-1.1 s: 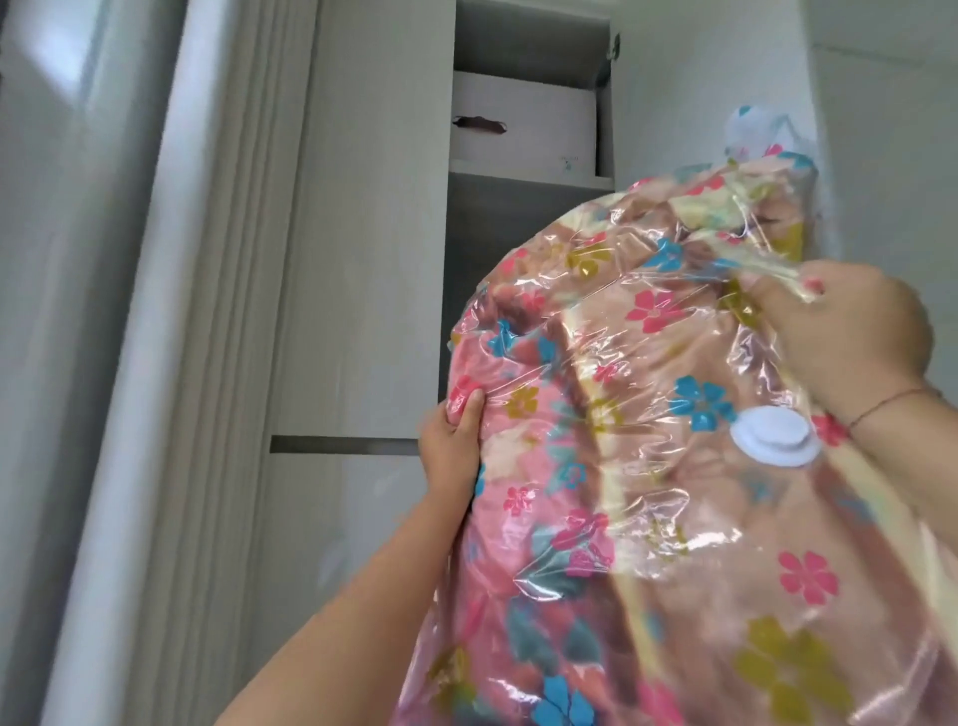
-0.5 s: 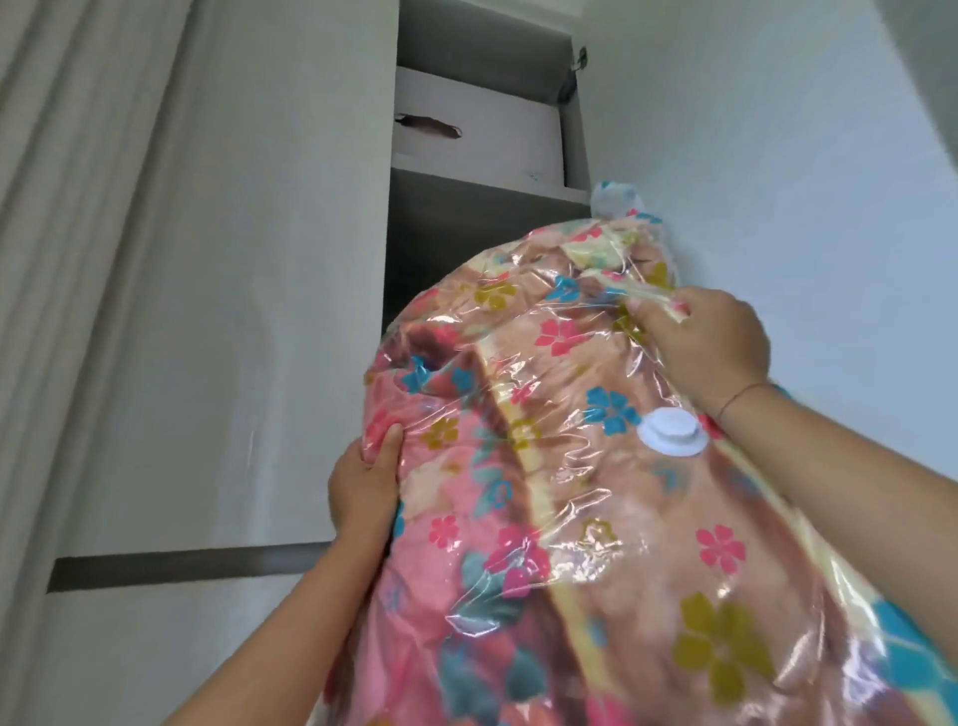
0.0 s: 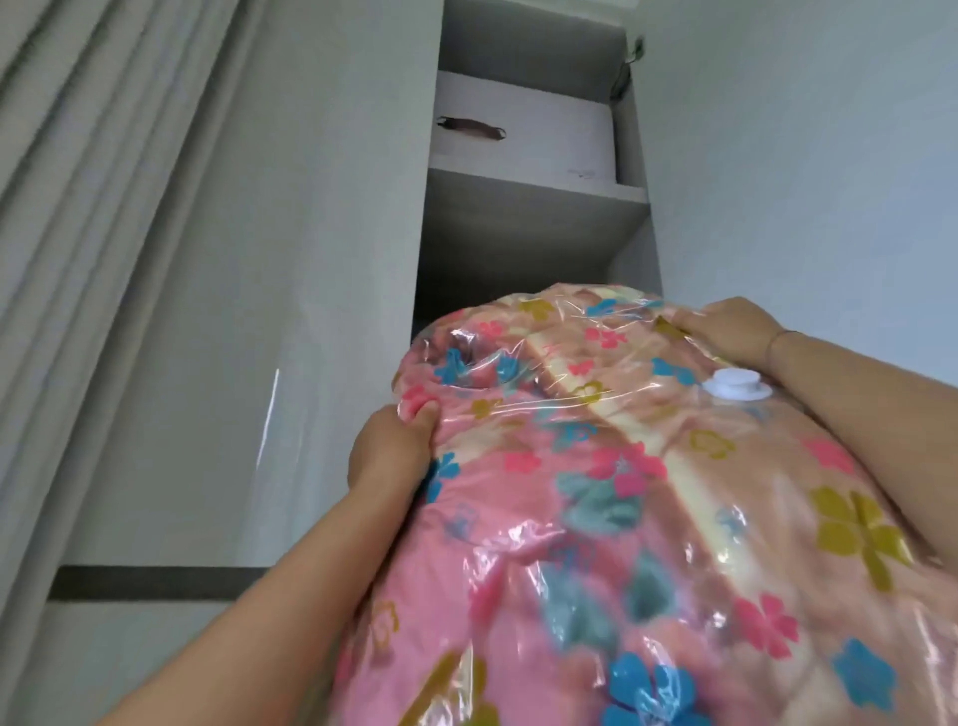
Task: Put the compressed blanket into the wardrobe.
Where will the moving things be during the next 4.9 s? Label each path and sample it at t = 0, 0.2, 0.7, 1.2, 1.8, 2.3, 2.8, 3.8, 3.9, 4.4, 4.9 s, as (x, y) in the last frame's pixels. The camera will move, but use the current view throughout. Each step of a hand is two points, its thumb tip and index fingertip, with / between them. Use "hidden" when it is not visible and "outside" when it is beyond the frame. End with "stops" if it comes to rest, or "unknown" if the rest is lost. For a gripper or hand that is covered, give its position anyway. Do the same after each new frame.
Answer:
blanket in floral vacuum bag: (614, 494) (589, 489) (528, 497) (565, 462) (607, 449) (613, 437) (569, 439) (531, 438) (533, 452) (547, 466) (520, 455)
left hand: (427, 397)/(416, 426) (437, 379)/(415, 401) (424, 377)/(399, 391) (503, 329)/(477, 353) (537, 510)/(510, 392) (552, 484)/(518, 408) (557, 471)/(524, 406) (469, 443)/(455, 378) (470, 451)/(464, 391) (490, 546)/(462, 474) (493, 494)/(450, 426)
right hand: (664, 312)/(700, 348) (654, 330)/(686, 359) (534, 421)/(525, 318) (561, 462)/(575, 337) (612, 433)/(655, 356) (621, 485)/(649, 394) (586, 464)/(599, 402) (513, 466)/(523, 425) (521, 489)/(531, 444) (625, 481)/(667, 418) (577, 460)/(627, 436)

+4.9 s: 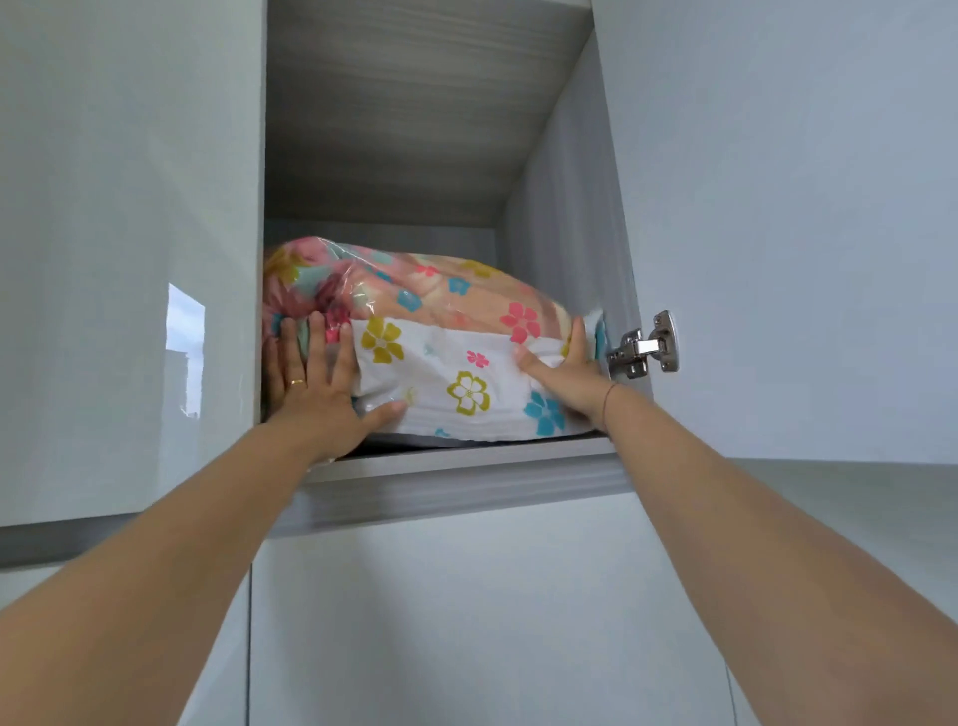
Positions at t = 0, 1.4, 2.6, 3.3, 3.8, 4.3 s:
white wardrobe door: (801, 225) (801, 225) (801, 225) (801, 225) (801, 225) outside
left hand: (405, 394)/(340, 314) (377, 557)/(298, 453) (414, 408)/(380, 328) (517, 409)/(474, 337) (608, 509)/(550, 396) unknown
right hand: (510, 343)/(574, 314) (359, 500)/(394, 407) (436, 402)/(463, 339) (513, 416)/(538, 369) outside unknown

